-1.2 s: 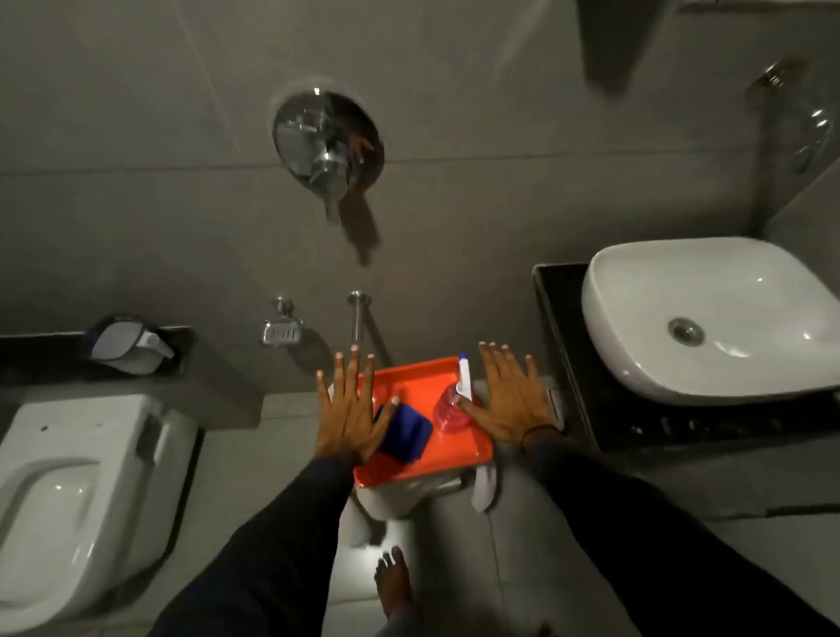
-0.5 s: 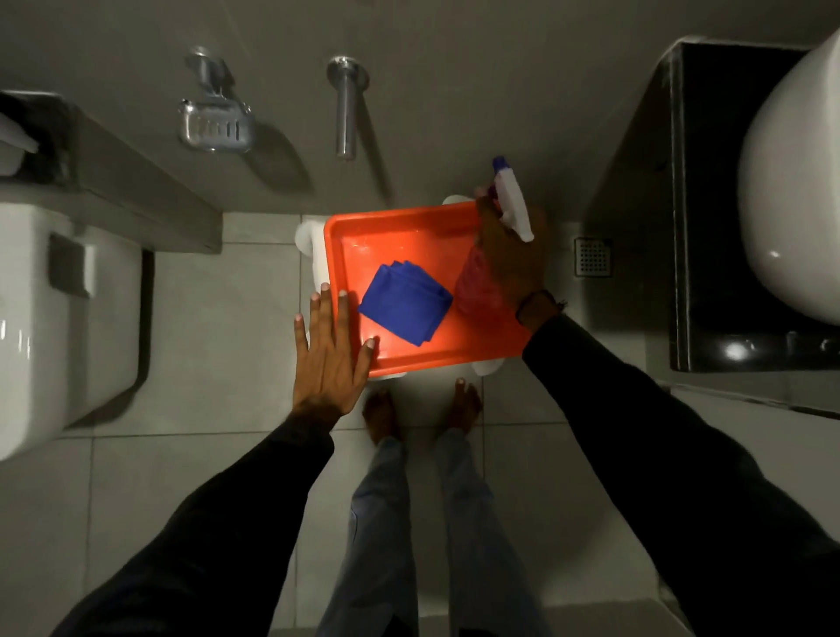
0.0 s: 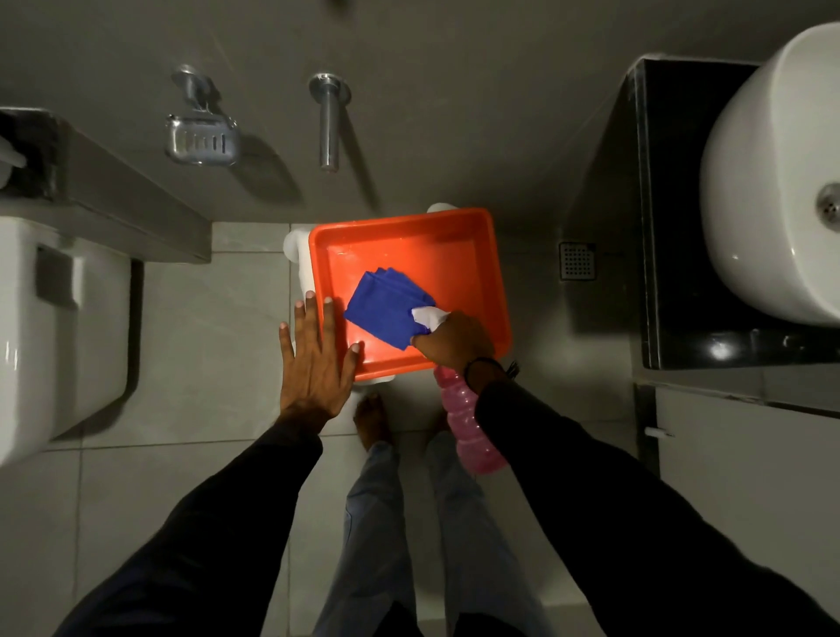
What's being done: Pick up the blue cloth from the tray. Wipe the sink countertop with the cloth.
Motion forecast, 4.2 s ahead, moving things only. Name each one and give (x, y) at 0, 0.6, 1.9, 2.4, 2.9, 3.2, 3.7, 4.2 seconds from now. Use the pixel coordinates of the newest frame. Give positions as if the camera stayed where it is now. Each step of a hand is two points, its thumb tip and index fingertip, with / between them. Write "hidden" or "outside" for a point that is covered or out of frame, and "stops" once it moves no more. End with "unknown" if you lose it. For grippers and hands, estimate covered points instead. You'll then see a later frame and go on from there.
blue cloth: (387, 307) (387, 307) (469, 355) (696, 375) (663, 360) (674, 357) outside outside
pink spray bottle: (458, 397) (479, 262) (486, 265) stops
left hand: (356, 346)/(324, 303) (360, 348)/(324, 303) (456, 364)/(453, 357) (706, 377)/(694, 361) (819, 238)/(817, 199) (820, 246)/(819, 197) (835, 245)/(812, 189) (821, 241)/(810, 186)
right hand: (415, 337)/(414, 310) (478, 224)/(477, 232) (507, 374)/(513, 361) (759, 392)/(749, 362) (687, 415)/(686, 352) (707, 405)/(697, 348) outside outside

